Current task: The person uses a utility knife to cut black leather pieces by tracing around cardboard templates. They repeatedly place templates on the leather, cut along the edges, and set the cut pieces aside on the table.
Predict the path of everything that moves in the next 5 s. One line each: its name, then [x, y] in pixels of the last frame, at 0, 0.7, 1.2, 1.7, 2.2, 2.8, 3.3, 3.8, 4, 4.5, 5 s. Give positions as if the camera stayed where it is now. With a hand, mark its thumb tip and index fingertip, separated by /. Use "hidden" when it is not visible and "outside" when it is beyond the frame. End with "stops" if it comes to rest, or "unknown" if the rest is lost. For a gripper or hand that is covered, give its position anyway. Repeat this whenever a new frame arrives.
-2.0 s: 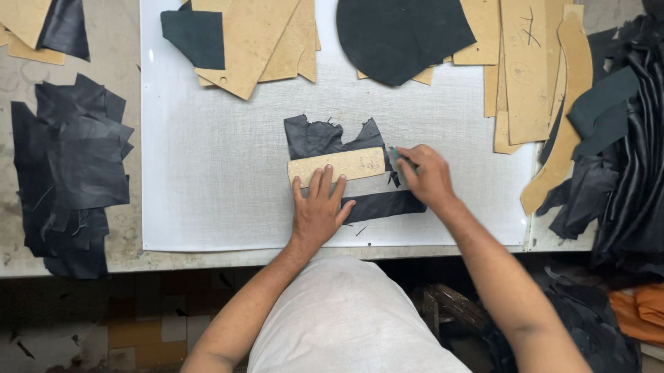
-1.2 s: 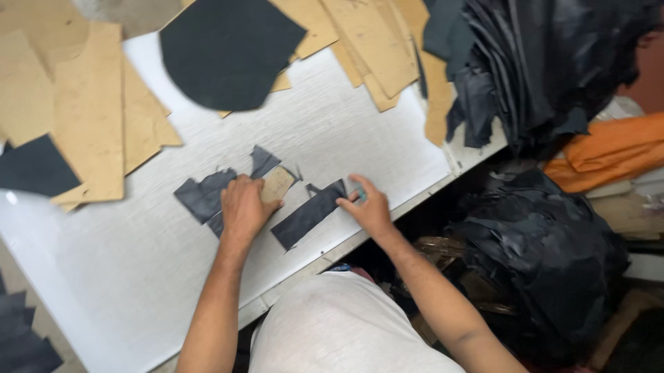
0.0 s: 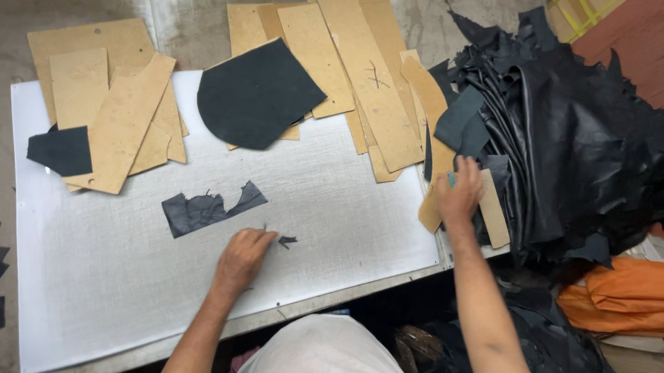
teal utility knife: [452, 179] [459, 198] stops
jagged black leather offcut: [212, 210] [301, 269] hidden hidden hidden hidden hidden hidden hidden hidden hidden
tiny forked leather scrap: [287, 241] [281, 227] hidden hidden hidden hidden hidden hidden hidden hidden hidden
large ragged black leather piece: hidden hidden hidden outside outside [281, 235] [239, 265] [280, 226] [309, 221] [238, 218] [238, 219]
left hand: [254, 246]/[262, 236] [282, 297]/[296, 280] [271, 264]/[262, 223] [294, 247]/[291, 213] [295, 294]/[302, 287] [242, 249]/[243, 242] [164, 269]/[171, 258] [205, 222]/[197, 211] [138, 214]/[142, 219] [106, 306]/[119, 299] [147, 260]/[130, 262]
right hand: [431, 175]/[456, 156] [293, 238]/[307, 207] outside/[399, 368] outside outside [317, 243]/[316, 228] [303, 248]/[289, 248] [316, 242]/[317, 230] [370, 208]/[365, 192] [362, 217]/[365, 206] [336, 249]/[349, 228]

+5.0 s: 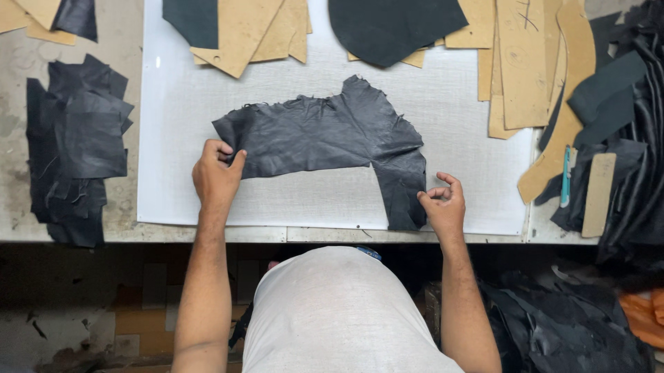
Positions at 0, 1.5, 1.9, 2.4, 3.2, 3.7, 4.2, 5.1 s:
teal utility knife: [566, 176] [566, 176] [566, 176] [567, 163] [433, 195] [429, 194] [418, 196] [424, 140]
large ragged black leather piece: [337, 137] [340, 153] [352, 155] [348, 151] [394, 169] stops
wide rectangular cardboard template: outside outside outside outside outside outside [67, 30] [312, 154]
left hand: [243, 154]/[228, 151] [248, 171]/[236, 167] [388, 171]/[366, 127] [321, 175]/[293, 137] [238, 5]/outside outside [188, 30]/[174, 17] [260, 195]/[256, 180]
right hand: [420, 193]/[437, 177] [419, 189]/[427, 192] [427, 195]/[434, 182] [556, 180]/[560, 172] [430, 183]/[428, 177] [412, 187]/[411, 184] [415, 177]/[408, 169] [398, 145]/[402, 134]

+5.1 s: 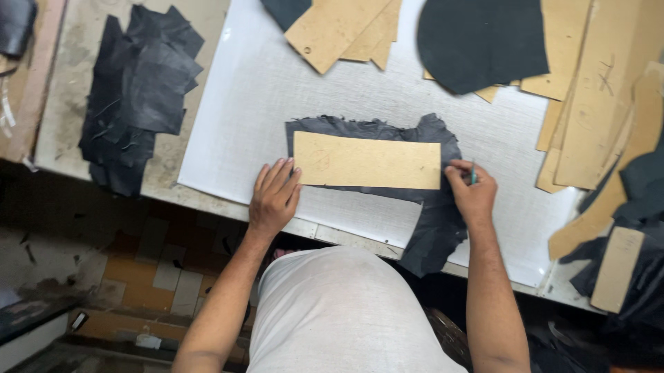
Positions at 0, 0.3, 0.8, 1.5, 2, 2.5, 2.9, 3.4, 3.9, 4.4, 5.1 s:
teal utility knife: [473, 174] [455, 187] [438, 166] [272, 119] [294, 126] [481, 137] [501, 165] [485, 166] [469, 166] [453, 166] [431, 199]
wide rectangular cardboard template: [367, 162] [363, 161] [368, 159] [382, 164] [363, 167] [365, 163] [366, 163] [373, 164] [368, 165] [356, 163] [357, 163]
left hand: [298, 185]/[299, 170] [293, 183]/[294, 178] [302, 187]/[307, 180] [371, 207]/[356, 176] [364, 208]/[351, 178] [360, 208]/[349, 181] [329, 186]/[335, 172] [320, 159]/[354, 141] [315, 157]/[352, 143] [395, 182]/[413, 163] [386, 182]/[407, 170]
right hand: [444, 171]/[450, 161] [435, 180]/[439, 170] [450, 164]/[448, 157] [318, 153]/[299, 157] [315, 132]/[308, 125] [483, 136]/[476, 126] [480, 182]/[484, 180] [308, 195]/[299, 182] [444, 196]/[434, 187] [445, 179]/[450, 159] [440, 220]/[442, 204]

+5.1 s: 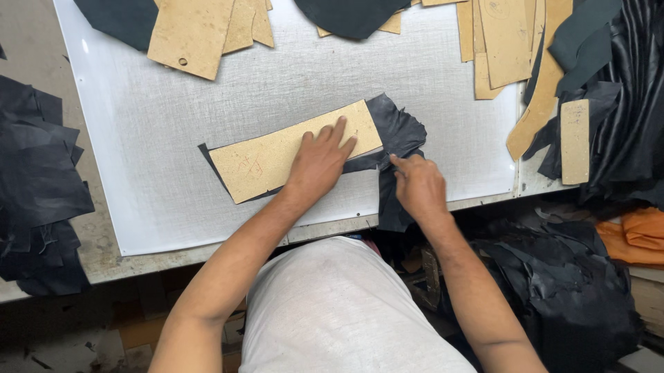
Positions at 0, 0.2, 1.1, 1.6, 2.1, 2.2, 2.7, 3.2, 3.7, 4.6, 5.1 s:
teal utility knife: [377, 167] [375, 180] [335, 192] [409, 221] [426, 200] [422, 204] [406, 129] [435, 156] [569, 155] [364, 161] [401, 158]
small rectangular cardboard template: [575, 142] [575, 142] [575, 142] [575, 142] [575, 142] [575, 142] [575, 142] [575, 142] [574, 135] [336, 145] [340, 147]
large ragged black leather piece: [397, 150] [397, 150] [397, 150] [397, 150] [401, 164] [403, 170] [328, 140] [322, 139] [321, 142] [300, 120] [309, 121]
wide rectangular cardboard template: [296, 152] [300, 148] [310, 152] outside [171, 17] stops
wide rectangular black leather panel: hidden hidden [305, 127] outside [138, 14] stops
left hand: [333, 158]/[348, 137] [268, 190]/[266, 153] [263, 174]/[253, 154] [156, 66]/[148, 58] [367, 111]/[355, 93] [395, 128]/[383, 104] [273, 147]/[259, 157] [261, 154]/[240, 152] [285, 243]/[267, 240] [252, 144]/[241, 150] [292, 168]/[291, 158]
right hand: [398, 172]/[394, 155] [366, 188]/[362, 168] [332, 205]/[331, 184] [395, 221]/[398, 208] [403, 203]/[419, 204] [403, 202]/[413, 205] [395, 132]/[401, 119] [416, 153]/[419, 146] [556, 150]/[565, 138] [355, 164]/[351, 148] [385, 155]/[387, 147]

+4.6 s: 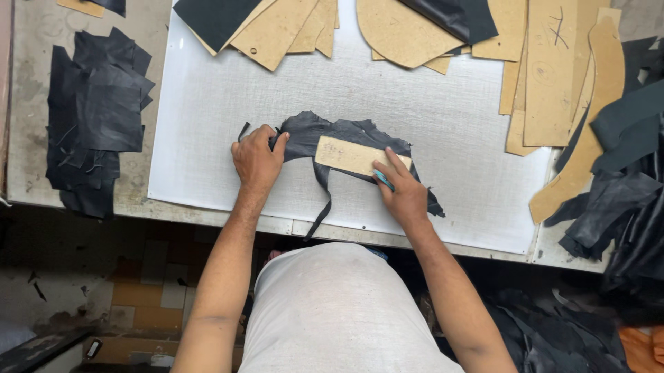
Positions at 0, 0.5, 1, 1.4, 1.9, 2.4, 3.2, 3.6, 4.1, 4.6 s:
teal utility knife: [383, 179] [420, 188] [407, 170] [420, 180] [436, 191] [343, 105] [430, 167] [414, 170] [419, 220] [475, 184]
small rectangular cardboard template: [361, 159] [365, 161] [365, 160] [368, 163] [369, 161] [378, 164] [363, 161] [361, 161] [346, 89] [339, 76]
large ragged black leather piece: [337, 133] [345, 137] [345, 137] [345, 137] [345, 137] [345, 137] [345, 137] [345, 137] [345, 137] [324, 155]
black leather strip: hidden hidden hidden hidden hidden hidden hidden hidden [367, 165] [420, 165]
left hand: [288, 137]/[277, 141] [316, 167]/[318, 158] [320, 161]/[322, 154] [329, 150]/[338, 148] [341, 172]/[350, 159] [382, 208]/[373, 174] [372, 205]/[366, 174] [386, 194]/[398, 171] [357, 117]/[378, 106] [315, 167]/[307, 160]
right hand: [375, 180]/[374, 165] [405, 181]/[409, 173] [400, 177]/[400, 164] [334, 172]/[323, 162] [430, 190]/[424, 182] [335, 151]/[325, 149] [428, 169]/[419, 159] [411, 177]/[417, 169] [410, 227]/[415, 219] [458, 169]/[466, 168]

